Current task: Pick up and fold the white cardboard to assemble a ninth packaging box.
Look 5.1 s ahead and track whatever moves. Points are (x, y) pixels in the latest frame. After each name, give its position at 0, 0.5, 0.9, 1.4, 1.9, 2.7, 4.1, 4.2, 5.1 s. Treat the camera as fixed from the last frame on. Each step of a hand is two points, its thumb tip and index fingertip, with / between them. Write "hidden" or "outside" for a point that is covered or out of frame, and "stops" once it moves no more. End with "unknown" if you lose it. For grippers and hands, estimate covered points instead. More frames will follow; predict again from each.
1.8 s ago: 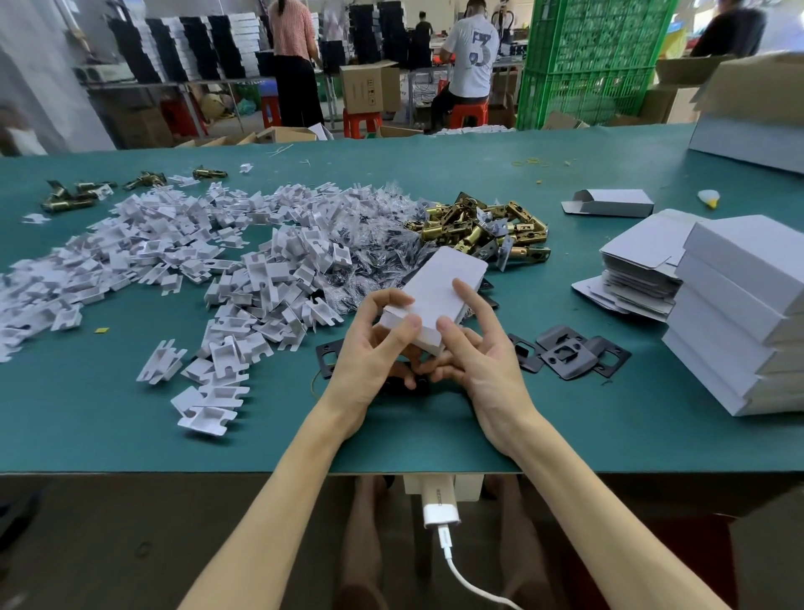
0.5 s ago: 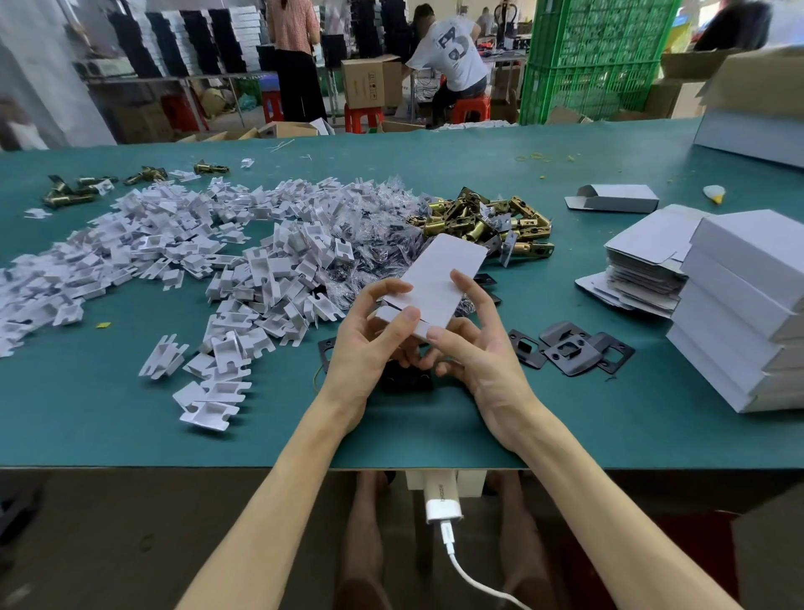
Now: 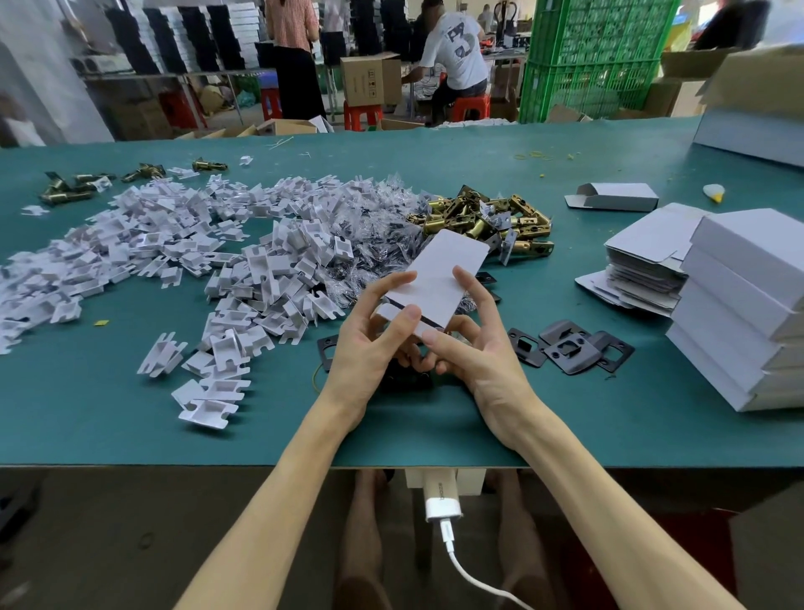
white cardboard box: (433, 282) (434, 282) (433, 289) (436, 288) (439, 292) (443, 291) (424, 301) (419, 303) (425, 293)
left hand: (416, 308)/(412, 280) (419, 312)/(413, 294) (413, 308)/(411, 287) (415, 308)/(411, 277) (387, 301)/(412, 312) (397, 298)/(413, 315) (415, 309)/(403, 302) (410, 310)/(401, 302) (427, 326)/(406, 292)
right hand: (420, 333)/(452, 272) (428, 332)/(450, 280) (438, 313)/(446, 288) (434, 318)/(448, 294) (431, 321)/(447, 300) (428, 328)/(450, 299) (447, 304)/(437, 296) (445, 306)/(434, 295) (449, 321)/(436, 292)

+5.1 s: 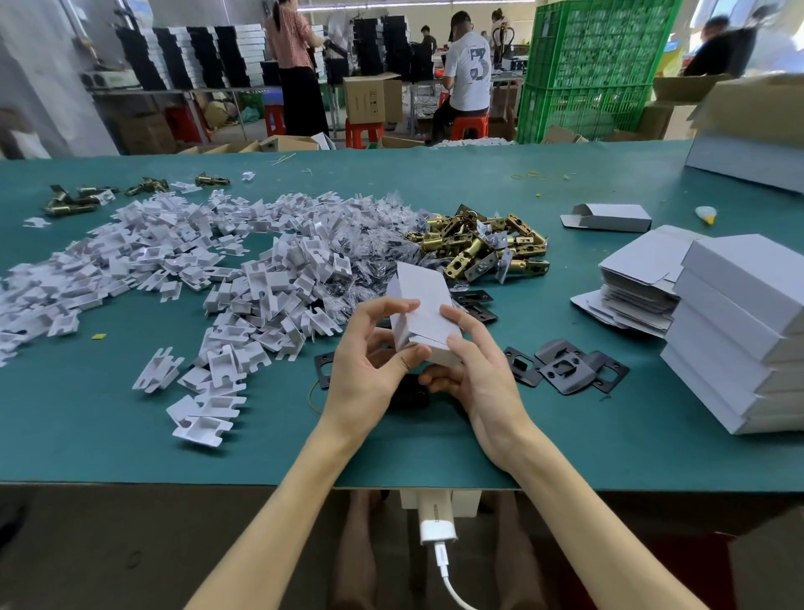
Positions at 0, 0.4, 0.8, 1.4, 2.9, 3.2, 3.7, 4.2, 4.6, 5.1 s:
white cardboard box: (425, 312) (445, 300) (447, 296) (436, 306) (427, 312) (425, 292) (434, 330) (428, 337) (371, 296) (374, 290)
left hand: (426, 345)/(406, 310) (409, 330)/(393, 319) (407, 331)/(395, 321) (416, 339)/(409, 300) (402, 327)/(407, 326) (389, 326)/(394, 308) (407, 328)/(410, 329) (433, 349)/(425, 316) (384, 302)/(376, 282) (394, 304)/(378, 287)
right hand: (448, 340)/(435, 311) (438, 334)/(456, 309) (434, 337)/(458, 310) (428, 341)/(444, 317) (439, 331)/(460, 294) (433, 332)/(432, 325) (441, 324)/(442, 314) (440, 330)/(441, 302) (437, 335)/(428, 327) (429, 347)/(420, 339)

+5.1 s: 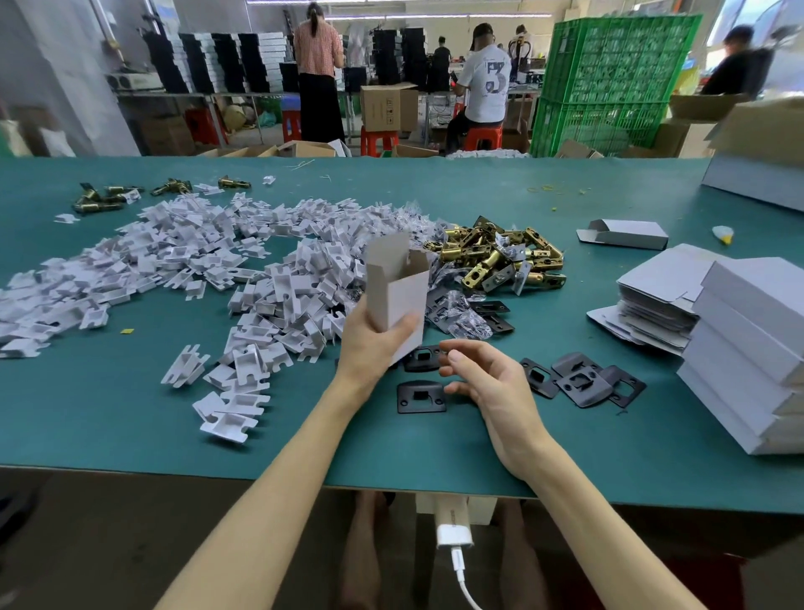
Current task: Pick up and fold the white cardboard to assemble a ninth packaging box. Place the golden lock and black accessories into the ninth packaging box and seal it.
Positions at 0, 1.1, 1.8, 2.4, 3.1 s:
white cardboard box: (398, 299) (388, 290) (375, 283) (406, 294) (437, 315)
golden lock latch: hidden hidden hidden (507, 247) (448, 235)
left hand: (417, 314)/(401, 296) (396, 300)/(404, 291) (383, 291)/(389, 281) (416, 306)/(418, 296) (443, 341)/(443, 311)
right hand: (451, 357)/(443, 349) (432, 373)/(438, 359) (497, 292)/(465, 258) (496, 258)/(508, 244) (439, 205)/(459, 197)

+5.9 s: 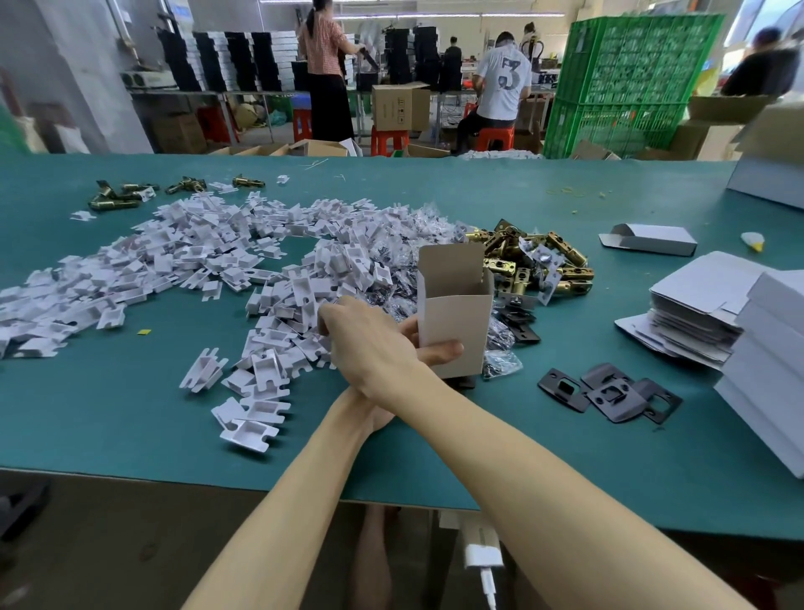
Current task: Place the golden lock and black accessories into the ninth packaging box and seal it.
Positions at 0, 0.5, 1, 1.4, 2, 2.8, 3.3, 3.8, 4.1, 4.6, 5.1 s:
white cardboard box: hidden hidden (427, 332) (444, 320) (461, 332) (432, 303) (435, 305) (437, 308) (444, 312) (453, 321) (455, 330)
small white plastic insert: hidden hidden (378, 242) (452, 230) hidden hidden hidden hidden hidden hidden hidden
black strike plate: hidden hidden hidden hidden hidden hidden hidden (520, 313) (508, 258) (444, 258) (438, 283)
right hand: (346, 332)/(334, 331) (315, 327)/(317, 328) (388, 240)/(381, 231) (464, 212)/(456, 206) (465, 268)/(465, 260) (516, 310)/(517, 305) (507, 325)/(516, 316) (526, 307)/(528, 303) (519, 251)/(517, 240) (457, 245)/(448, 219) (457, 274)/(439, 276)

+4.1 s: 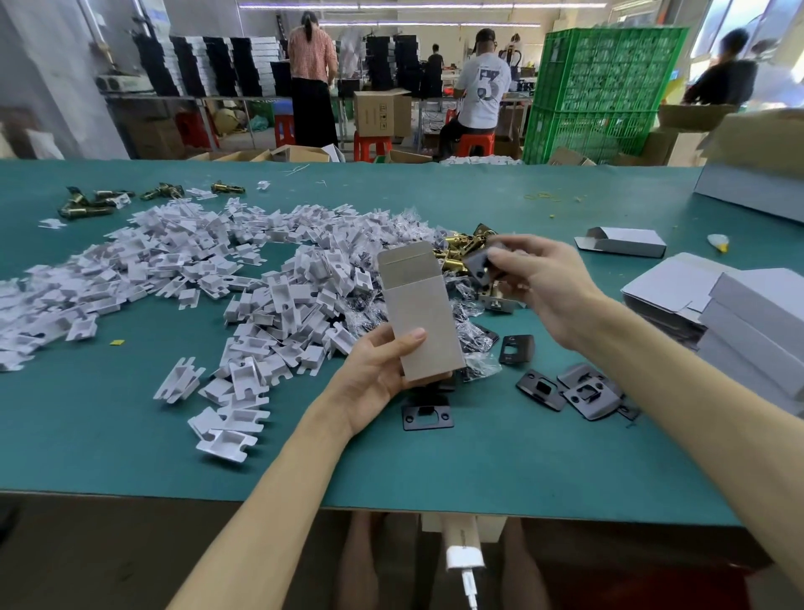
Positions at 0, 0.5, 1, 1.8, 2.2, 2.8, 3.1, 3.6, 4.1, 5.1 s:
white cardboard box: (421, 316) (430, 324) (431, 333) (413, 311) (381, 297) (397, 302) (410, 307) (419, 314) stops
black strike plate: (481, 263) (417, 263) (413, 287) hidden hidden hidden hidden hidden hidden hidden
small clear bag of screws: hidden hidden hidden hidden hidden hidden (481, 328) (445, 243) (425, 276) hidden
left hand: (426, 335)/(431, 320) (433, 347)/(437, 325) (435, 348)/(441, 326) (421, 329)/(425, 315) (395, 316)/(396, 306) (409, 325)/(412, 309) (421, 334)/(418, 312) (427, 343)/(424, 313) (424, 341)/(425, 314) (416, 318)/(424, 315)
right hand: (491, 256)/(488, 245) (430, 251)/(421, 225) (431, 279)/(413, 281) (458, 237)/(448, 225) (455, 340)/(471, 309) (460, 337)/(469, 315) (475, 341)/(472, 336) (452, 231)/(454, 223) (420, 274)/(424, 281) (429, 307)/(437, 257)

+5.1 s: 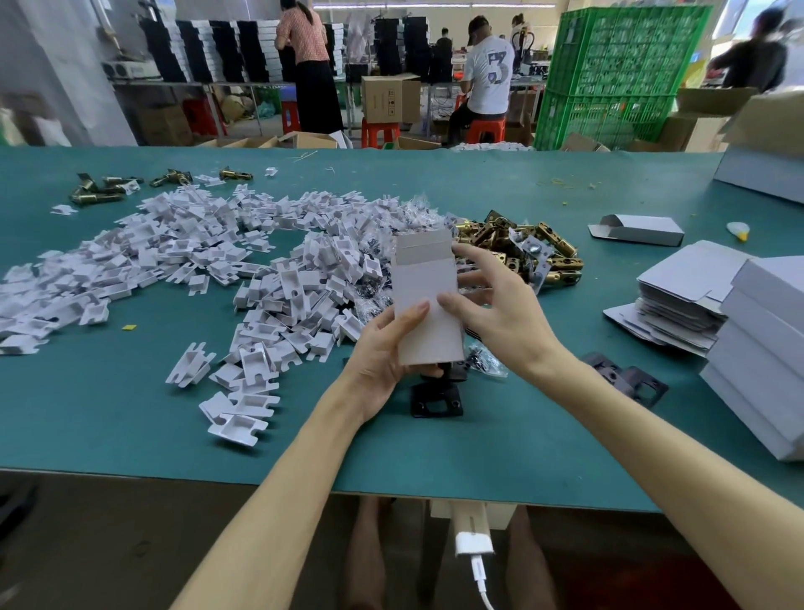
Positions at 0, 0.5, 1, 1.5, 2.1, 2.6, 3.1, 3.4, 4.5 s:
white cardboard box: (426, 303) (454, 345) (447, 365) (454, 370) (458, 369) (456, 368) (459, 373) (459, 373) (466, 332)
left hand: (428, 305)/(436, 303) (432, 306)/(437, 283) (441, 322)/(449, 318) (444, 325)/(459, 327) (449, 322)/(462, 323) (442, 325)/(446, 308) (449, 323)/(455, 322) (448, 326)/(455, 307) (418, 307)/(419, 311)
right hand: (442, 294)/(450, 242) (476, 331)/(483, 302) (472, 341)/(473, 324) (476, 339)/(472, 328) (476, 337)/(470, 325) (477, 335)/(476, 317) (473, 339)/(474, 329) (474, 338)/(488, 324) (504, 323)/(503, 305)

